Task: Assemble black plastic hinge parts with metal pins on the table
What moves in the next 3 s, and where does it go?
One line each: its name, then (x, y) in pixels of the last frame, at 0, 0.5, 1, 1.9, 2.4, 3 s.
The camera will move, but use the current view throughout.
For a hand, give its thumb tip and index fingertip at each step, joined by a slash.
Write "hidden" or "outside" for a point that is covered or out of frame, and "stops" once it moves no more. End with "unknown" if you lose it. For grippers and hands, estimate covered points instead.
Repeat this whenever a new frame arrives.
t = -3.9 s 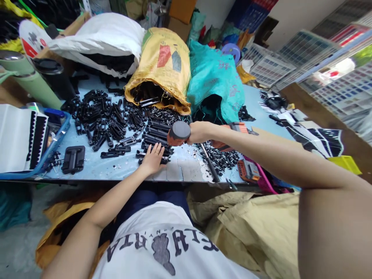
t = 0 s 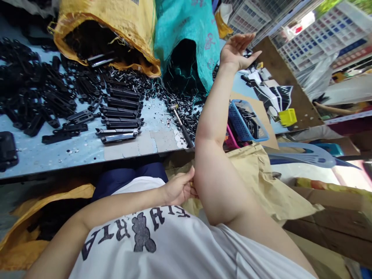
bunch of assembled black hinges: (121, 114) (121, 114) (122, 117) (122, 134) (52, 232) hidden
left hand: (197, 169)/(202, 184) (195, 176)/(194, 180) (161, 158)/(162, 158) (118, 136)/(115, 132) (19, 260)/(32, 240) unknown

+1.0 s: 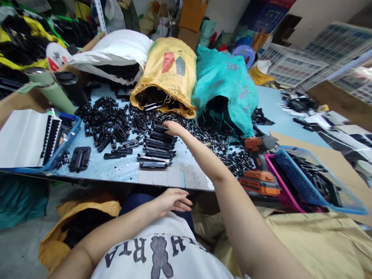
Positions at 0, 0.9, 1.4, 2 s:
bunch of assembled black hinges: (158, 147) (155, 164) (77, 240) hidden
left hand: (190, 195)/(190, 195) (155, 164)/(152, 160) (57, 253)/(69, 238) unknown
right hand: (164, 133)/(161, 128) (164, 157)/(159, 146) (72, 250)/(70, 229) (98, 229)/(99, 217)

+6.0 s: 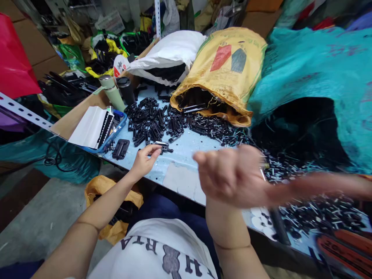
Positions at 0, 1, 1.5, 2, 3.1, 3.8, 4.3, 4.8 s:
black plastic hinge channel: hidden hidden hidden (208, 157) (203, 174) (209, 177) (205, 186) (203, 184)
short black hinge link arm: hidden hidden hidden (178, 152) (188, 172) hidden hidden hidden
left hand: (159, 149)/(161, 147) (152, 135)/(150, 133) (161, 120)/(159, 119) (183, 148)/(184, 147) (192, 177)/(192, 166) (198, 172)/(204, 165) (195, 183)/(208, 185) (204, 177)/(204, 161)
right hand: (319, 180)/(235, 187) (173, 135)/(177, 138) (192, 109)/(191, 104) (205, 163)/(205, 154) (203, 177)/(200, 165) (200, 185)/(203, 167) (283, 149)/(288, 146) (258, 175)/(264, 159)

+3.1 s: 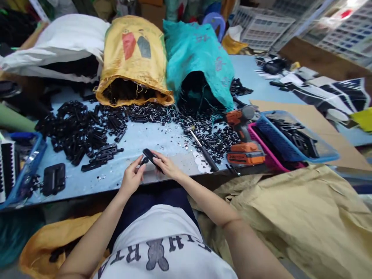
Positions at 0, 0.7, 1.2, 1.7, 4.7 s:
black plastic hinge channel: (151, 158) (155, 159) (157, 168) (147, 166) (147, 166)
short black hinge link arm: (141, 163) hidden hidden hidden (136, 173)
left hand: (145, 165)/(143, 156) (146, 158)/(149, 150) (152, 168)/(162, 164) (155, 159)/(151, 146) (208, 204)/(199, 206)
right hand: (154, 160)/(149, 152) (153, 168)/(150, 152) (195, 113)/(197, 110) (188, 138)/(187, 125) unknown

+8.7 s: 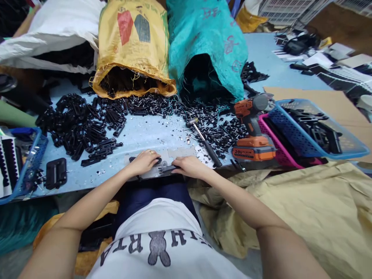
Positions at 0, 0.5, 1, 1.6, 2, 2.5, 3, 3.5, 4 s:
black plastic hinge channel: (144, 160) (143, 161) (154, 154) stops
short black hinge link arm: (137, 168) (140, 167) (143, 166) stops
long black plastic hinge bar: (169, 169) (165, 166) (171, 156) (179, 160) stops
small metal pin: hidden hidden hidden hidden (180, 119) (169, 149) hidden hidden hidden
left hand: (157, 161)/(161, 158) (164, 174)/(160, 157) (166, 141)/(166, 135) (152, 129)/(152, 129) (137, 140)/(137, 134) (138, 138)/(135, 134) (126, 134)/(122, 132) (137, 149)/(135, 147) (141, 154)/(143, 153)
right hand: (173, 172)/(175, 167) (166, 169)/(170, 165) (170, 159)/(175, 154) (182, 114)/(180, 113) (179, 121)/(177, 119) (170, 149)/(169, 150) (168, 155)/(165, 155) (171, 157)/(165, 154) (170, 159)/(165, 154)

